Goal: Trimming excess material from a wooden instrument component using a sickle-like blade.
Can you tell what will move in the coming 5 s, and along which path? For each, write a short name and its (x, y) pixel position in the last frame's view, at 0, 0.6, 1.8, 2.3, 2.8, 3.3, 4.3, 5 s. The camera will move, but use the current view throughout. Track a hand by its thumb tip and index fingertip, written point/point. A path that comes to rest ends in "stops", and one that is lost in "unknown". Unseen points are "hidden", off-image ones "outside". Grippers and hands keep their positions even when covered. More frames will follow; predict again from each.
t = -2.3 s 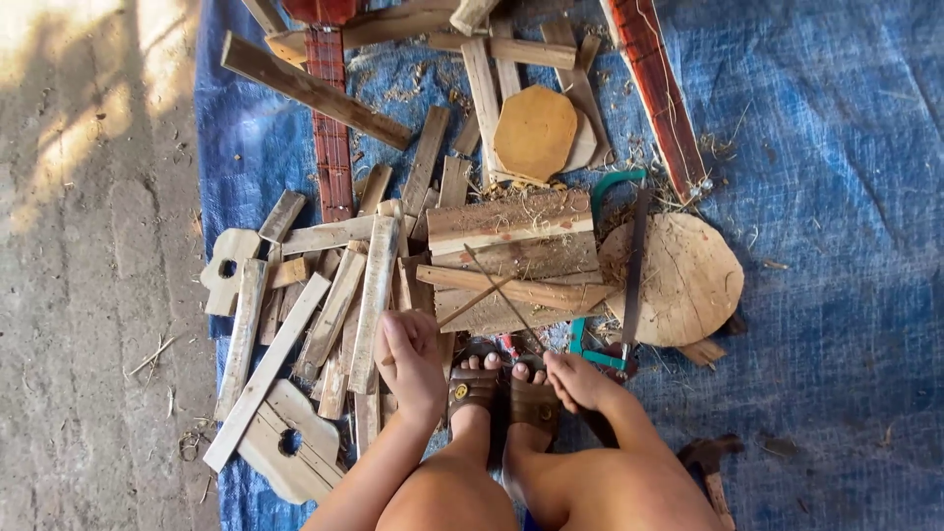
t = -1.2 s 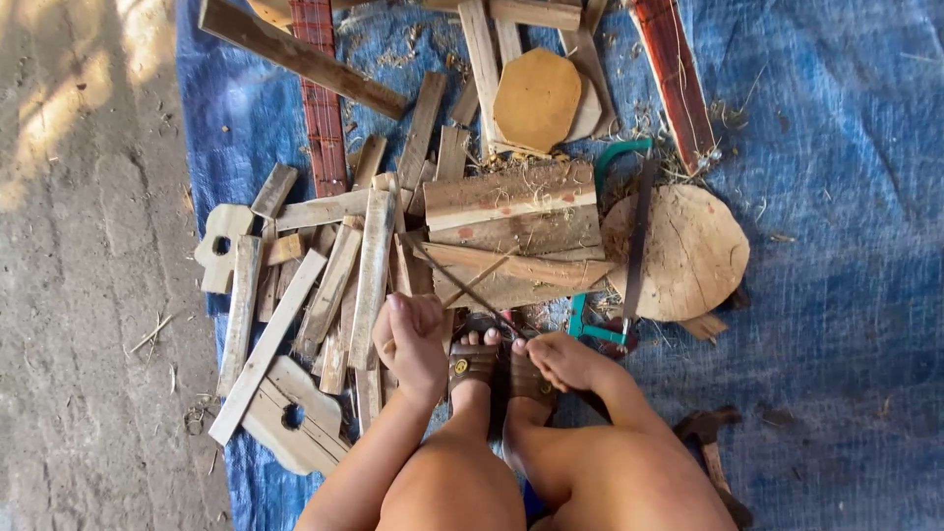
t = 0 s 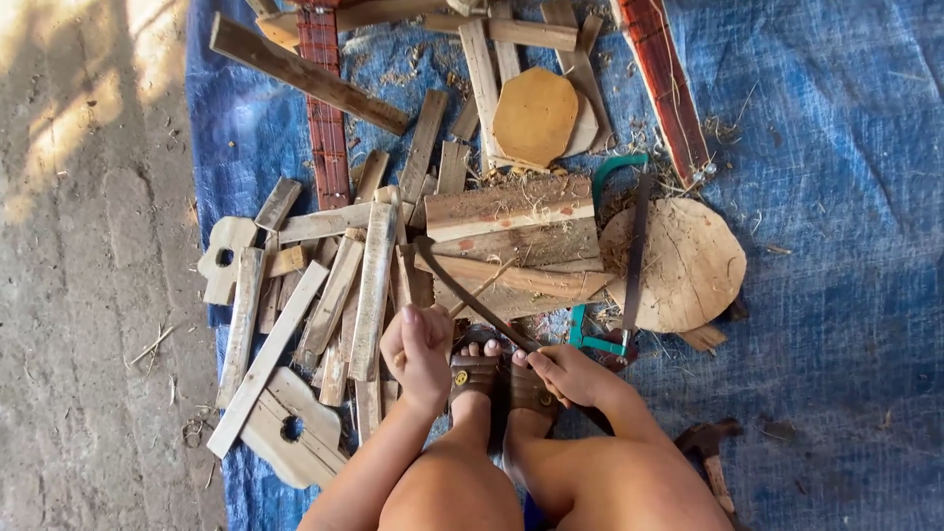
curved sickle blade with dark handle: (509, 332) (521, 325) (533, 325) (509, 326) (507, 336) (531, 325) (514, 339) (517, 326)
left hand: (401, 307)/(431, 349) (407, 309)/(433, 352) (414, 319)/(430, 364) (408, 315)/(430, 359) (420, 315)/(438, 359) (411, 318)/(430, 362) (458, 326)/(447, 361) (452, 325)/(452, 361)
right hand: (529, 347)/(546, 385) (543, 340)/(559, 374) (546, 337)/(557, 370) (530, 343)/(541, 378) (530, 348)/(544, 382) (543, 335)/(558, 373) (534, 358)/(551, 389) (540, 343)/(555, 383)

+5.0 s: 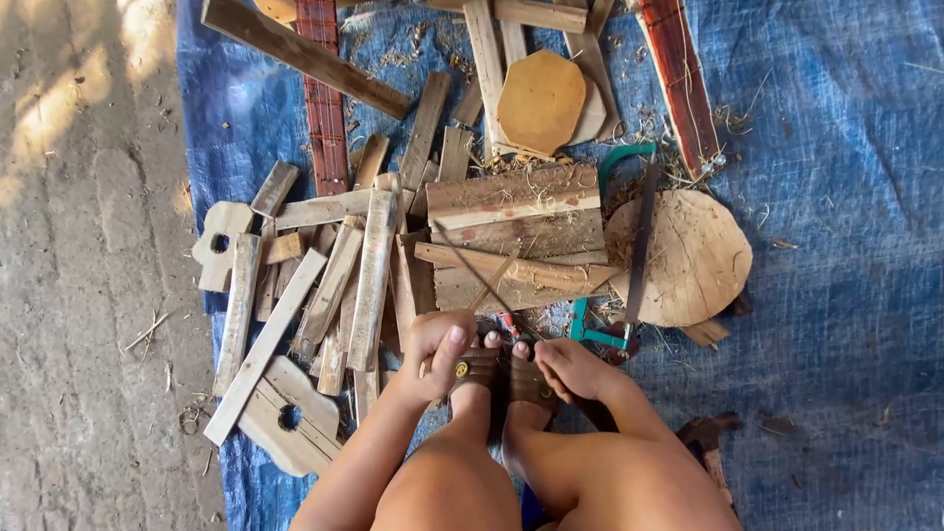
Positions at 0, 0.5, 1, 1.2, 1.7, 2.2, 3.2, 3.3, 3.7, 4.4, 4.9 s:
curved sickle blade with dark handle: (516, 322) (514, 327) (540, 318) (518, 329) (531, 324) (565, 317) (568, 314) (538, 321) (532, 323) (552, 309) (624, 291)
thin wooden stick: (475, 304) (466, 299) (467, 300) (466, 296) (464, 292) (448, 304) (460, 284) (471, 284) (481, 282) (471, 278) (468, 274)
left hand: (455, 322)/(454, 358) (425, 301)/(439, 345) (420, 303)/(435, 348) (412, 297)/(428, 340) (388, 299)/(413, 339) (280, 343)/(338, 360) (288, 300)/(335, 323) (299, 296)/(341, 318) (304, 294)/(340, 315) (307, 292)/(335, 312) (290, 295)/(319, 310)
right hand: (539, 339)/(553, 380) (532, 339)/(548, 375) (553, 329)/(565, 366) (536, 346)/(549, 381) (544, 336)/(554, 370) (575, 333)/(575, 346) (571, 321)/(573, 337) (537, 341)/(550, 354) (538, 331)/(545, 356) (555, 322)/(562, 353) (622, 300)/(617, 331)

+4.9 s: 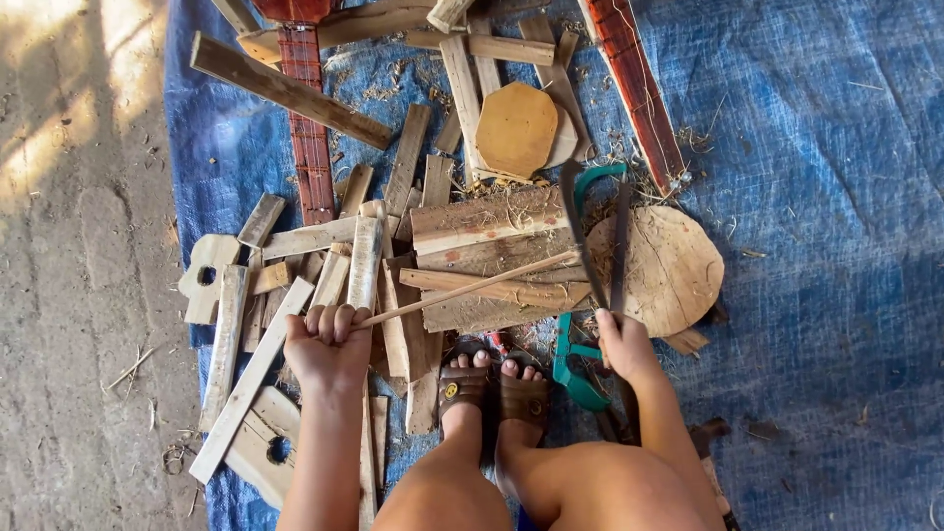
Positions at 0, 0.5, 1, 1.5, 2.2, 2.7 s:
curved sickle blade with dark handle: (602, 302) (584, 314) stops
thin wooden stick: (453, 292) (455, 296) (445, 300) (456, 321) stops
right hand: (602, 312)/(599, 342) (578, 318)/(586, 339) (590, 309)/(612, 288) (572, 318)/(574, 294) (597, 316)/(604, 294) (565, 320)/(570, 301)

